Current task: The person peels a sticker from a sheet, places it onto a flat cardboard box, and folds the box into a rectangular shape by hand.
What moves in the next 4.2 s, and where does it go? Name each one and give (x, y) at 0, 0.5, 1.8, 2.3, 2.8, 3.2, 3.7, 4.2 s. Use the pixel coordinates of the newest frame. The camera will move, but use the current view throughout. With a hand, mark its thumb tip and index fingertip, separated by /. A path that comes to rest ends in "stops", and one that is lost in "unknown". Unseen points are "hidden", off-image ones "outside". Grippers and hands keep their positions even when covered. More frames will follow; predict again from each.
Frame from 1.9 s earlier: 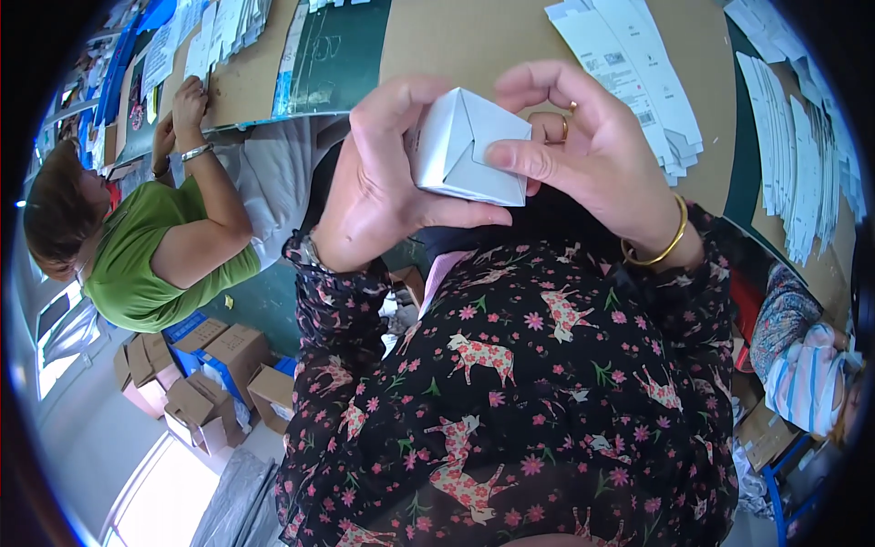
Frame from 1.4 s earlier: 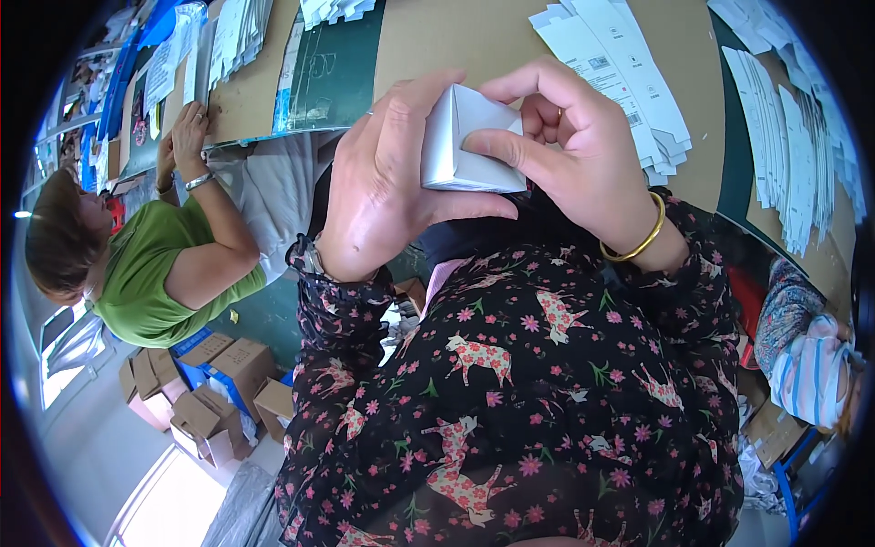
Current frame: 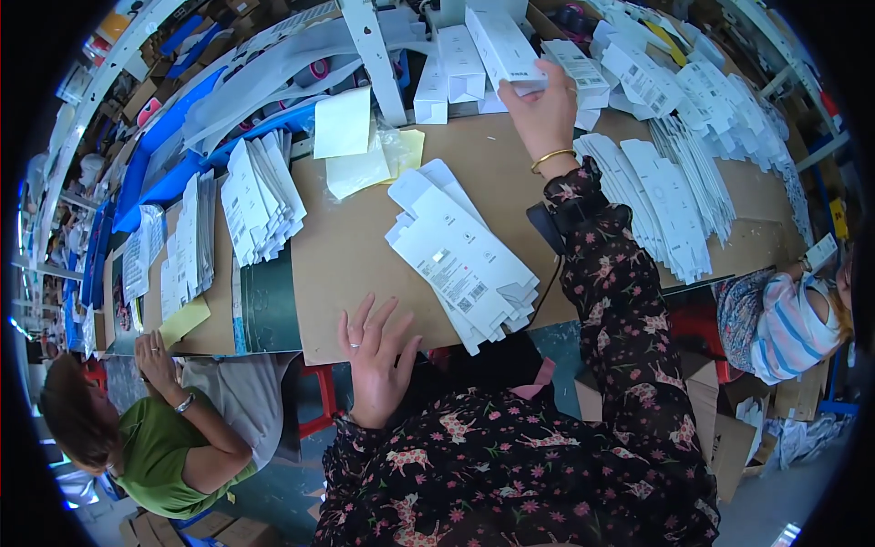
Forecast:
white cardboard box: (505, 49) (558, 64) stops
white cardboard box: (461, 252) (461, 252) (459, 238) (459, 241) (382, 350) (359, 342) (356, 330) (366, 335)
left hand: (414, 342)/(410, 318) (408, 338)/(408, 320) (471, 333)/(473, 308) (469, 339)/(471, 299) (433, 392)/(390, 307) (392, 372)/(338, 322) (379, 353)/(336, 323) (373, 344)/(334, 317)
right hand: (504, 85)/(541, 63) (561, 90)/(588, 81) (524, 264)/(533, 237) (526, 265)/(537, 241) (447, 319)/(439, 297) (389, 332)/(376, 287) (383, 366)/(377, 296) (390, 367)/(377, 294)

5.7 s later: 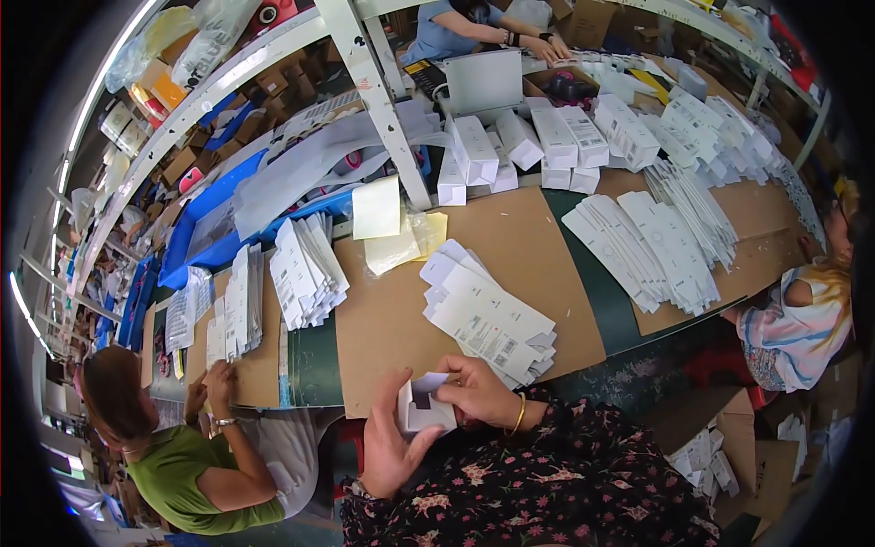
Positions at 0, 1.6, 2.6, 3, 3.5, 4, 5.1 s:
white cardboard box: (427, 403) (417, 420) (459, 281) (528, 155) (504, 143) hidden (474, 178)
white cardboard box: (488, 315) (488, 315) (488, 315) (488, 315) (488, 315) (488, 315) (440, 400)
left hand: (435, 416)/(405, 382) (452, 445)/(412, 380) (474, 397)/(487, 373) (472, 402)/(469, 370) (458, 404)/(457, 378) (476, 393)/(477, 368) (469, 432)/(435, 361)
right hand: (433, 391)/(430, 381) (429, 420)/(427, 399) (543, 319)/(521, 307) (559, 185)/(573, 177) (513, 156)/(536, 140) (544, 320)/(550, 300) (478, 383)/(463, 351)

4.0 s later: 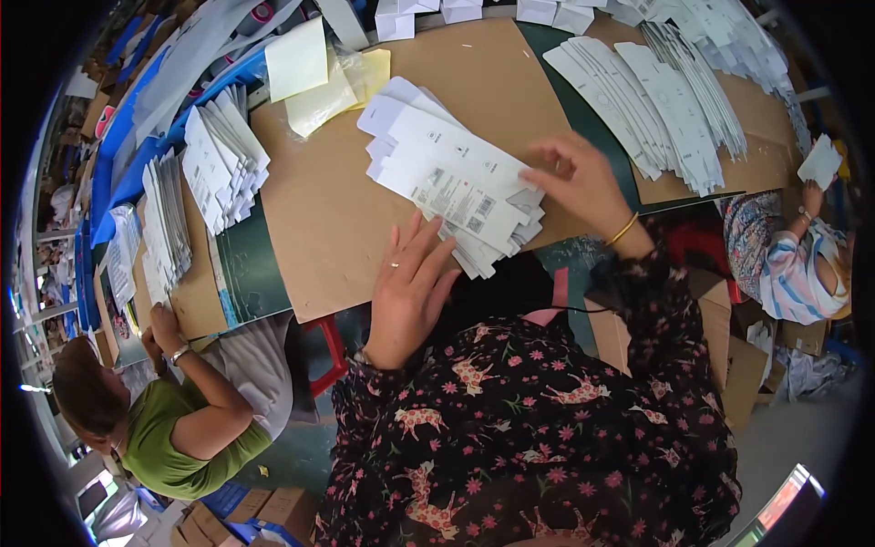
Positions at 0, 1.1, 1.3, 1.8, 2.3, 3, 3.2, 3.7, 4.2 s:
white cardboard box: (451, 175) (408, 291) (354, 251) (354, 292) (367, 303) (387, 315) (373, 323) (383, 328) (388, 325)
left hand: (448, 271)/(447, 240) (447, 328)/(391, 243) (406, 288)/(313, 238) (375, 311)/(309, 269) (348, 318)/(319, 263) (430, 331)/(376, 286) (422, 343)/(349, 292) (431, 350)/(366, 278) (421, 336)/(378, 280)
right hand: (528, 176)/(534, 151) (452, 264)/(428, 222) (414, 301)/(392, 228) (392, 333)/(373, 253) (396, 290)/(372, 261) (404, 286)/(384, 256) (412, 312)/(389, 273) (410, 317)/(403, 285) (415, 303)/(402, 268)

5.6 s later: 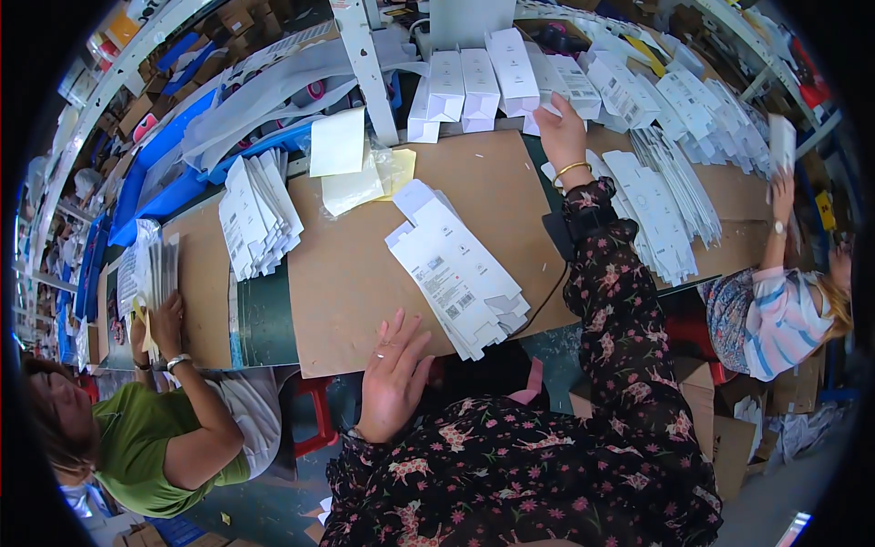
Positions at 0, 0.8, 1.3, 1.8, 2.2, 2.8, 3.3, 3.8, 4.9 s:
white cardboard box: (454, 268) (454, 268) (451, 257) (451, 274) (415, 417) (374, 415) (331, 397) (336, 408) (372, 425)
right hand: (527, 111)/(544, 99) (523, 195)/(522, 177) (499, 291)/(508, 256) (520, 275)/(524, 248) (473, 345)/(457, 322) (412, 379)/(393, 336) (372, 399)/(352, 357) (373, 419)/(345, 369) (406, 370)/(402, 362)

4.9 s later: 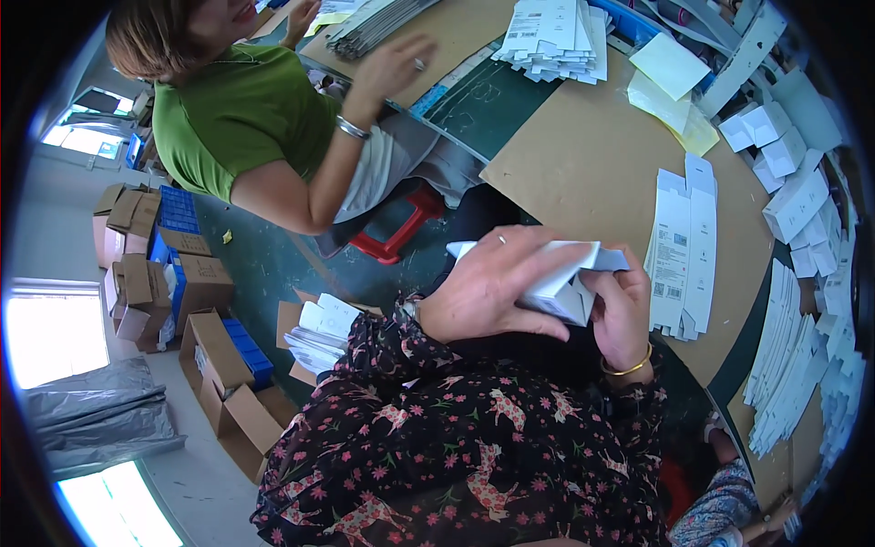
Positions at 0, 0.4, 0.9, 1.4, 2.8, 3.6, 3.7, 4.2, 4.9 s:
white cardboard box: (558, 278) (558, 290) (551, 285) (545, 282) (546, 291) (539, 299) (539, 297) (548, 304) (556, 306)
left hand: (565, 305)/(575, 233) (554, 347)/(585, 280) (551, 328)/(557, 273) (546, 326)/(549, 269) (543, 331)/(542, 269) (531, 341)/(539, 272) (530, 337)/(535, 270) (537, 336)/(549, 278) (541, 341)/(555, 281)
right hand: (584, 270)/(590, 259) (576, 281)/(581, 260) (564, 277)/(567, 248) (557, 276)/(559, 244) (578, 283)/(563, 256) (582, 283)/(556, 268) (585, 281)/(557, 272) (589, 289)/(566, 275) (604, 291)/(572, 287)

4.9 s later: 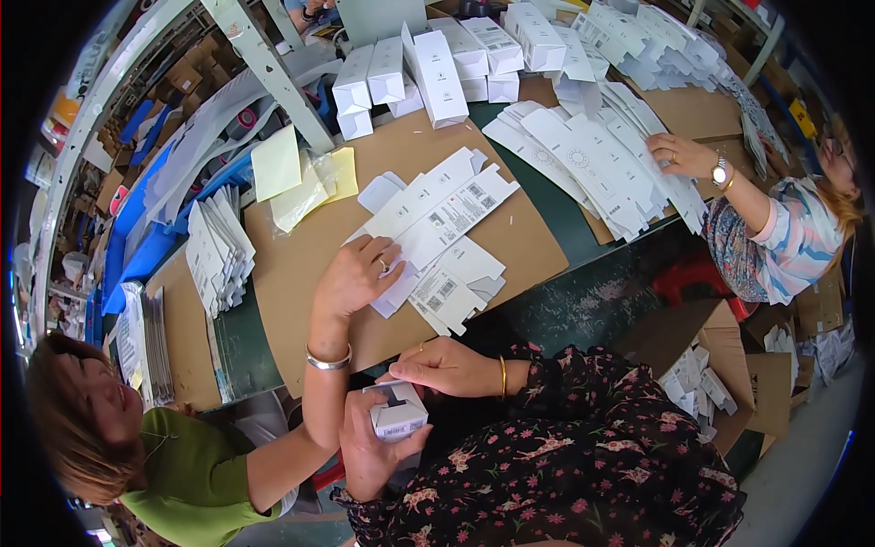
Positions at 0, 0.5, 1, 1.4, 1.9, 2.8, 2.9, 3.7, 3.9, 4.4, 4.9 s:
flat white box blank: (437, 212) (437, 212) (426, 218) (413, 193) (445, 194) (585, 159) (584, 158) (585, 149) stops
open-ended white cardboard box: (574, 66) (574, 66) (574, 66) (574, 66) (574, 66) (574, 66) (574, 66) (574, 66) (574, 66) (552, 31) (562, 41)
right hand: (395, 371)/(388, 388) (386, 378)/(396, 400) (488, 198)/(464, 178) (496, 201)/(476, 181) (531, 193)/(525, 179) (583, 197)/(617, 153) (581, 198)/(615, 153) (582, 132)/(607, 107) (582, 102)/(592, 105) (579, 84)/(580, 76) (597, 72)/(591, 70)

